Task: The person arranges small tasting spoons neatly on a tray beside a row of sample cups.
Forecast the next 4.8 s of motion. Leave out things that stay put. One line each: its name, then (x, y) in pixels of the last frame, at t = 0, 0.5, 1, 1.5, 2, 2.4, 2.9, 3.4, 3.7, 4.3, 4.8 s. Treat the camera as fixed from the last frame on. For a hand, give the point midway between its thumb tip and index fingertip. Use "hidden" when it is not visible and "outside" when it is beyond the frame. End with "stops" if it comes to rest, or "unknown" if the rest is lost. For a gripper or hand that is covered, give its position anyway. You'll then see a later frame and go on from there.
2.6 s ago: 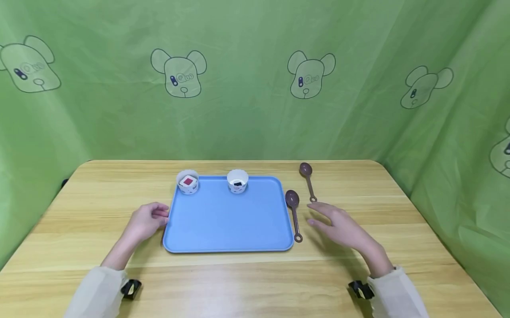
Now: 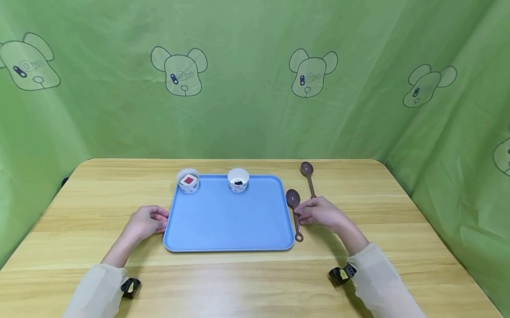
brown plastic spoon: (296, 214) (295, 214) (295, 214) (295, 212) (295, 209) (292, 205) (286, 202) (281, 199) (279, 195) (274, 192) (266, 189)
right hand: (310, 211) (309, 212) (309, 211) (310, 209) (309, 206) (306, 202) (301, 199) (295, 195) (293, 192) (288, 187) (281, 184)

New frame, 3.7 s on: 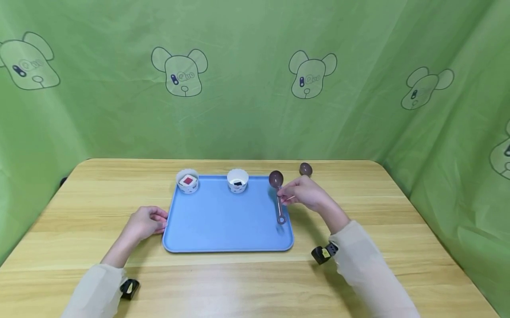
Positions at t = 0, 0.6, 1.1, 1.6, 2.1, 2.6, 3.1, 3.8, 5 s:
brown plastic spoon: (278, 196) (273, 192) (265, 190) (258, 189) (253, 187) (249, 187) (244, 186) (236, 184) (221, 187)
right hand: (293, 192) (287, 188) (280, 185) (272, 184) (267, 183) (263, 182) (258, 182) (249, 181) (234, 184)

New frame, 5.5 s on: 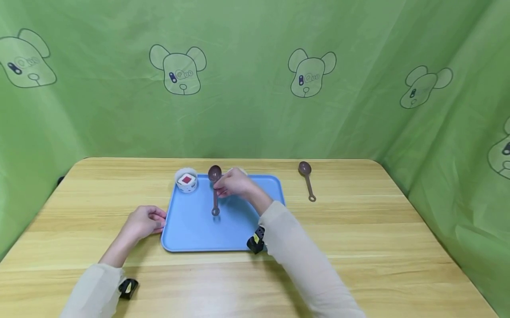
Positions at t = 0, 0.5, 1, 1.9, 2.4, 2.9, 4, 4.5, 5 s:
right hand: (228, 187) (225, 193) (227, 194) (229, 192) (235, 185) (244, 180) (276, 176) (286, 175) (295, 175)

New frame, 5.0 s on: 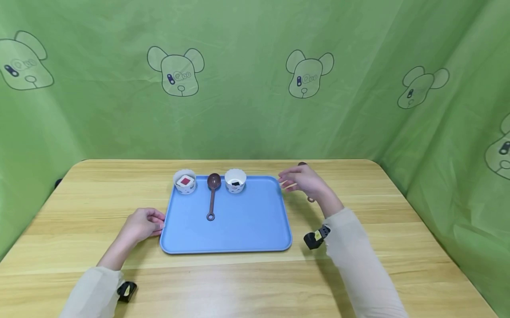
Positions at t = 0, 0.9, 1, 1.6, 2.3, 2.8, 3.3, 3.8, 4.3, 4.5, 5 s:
right hand: (293, 176) (311, 175) (312, 174) (318, 174) (321, 176) (322, 179) (319, 181) stops

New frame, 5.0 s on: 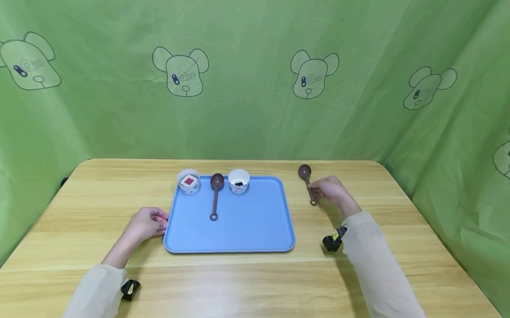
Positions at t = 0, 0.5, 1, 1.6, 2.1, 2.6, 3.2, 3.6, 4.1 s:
brown plastic spoon: (308, 185) (308, 185) (308, 184) (306, 180) (301, 179) (295, 180) (290, 180) (287, 181) (281, 183)
right hand: (321, 185) (322, 185) (322, 184) (320, 181) (315, 179) (310, 181) (305, 182) (302, 183) (297, 185)

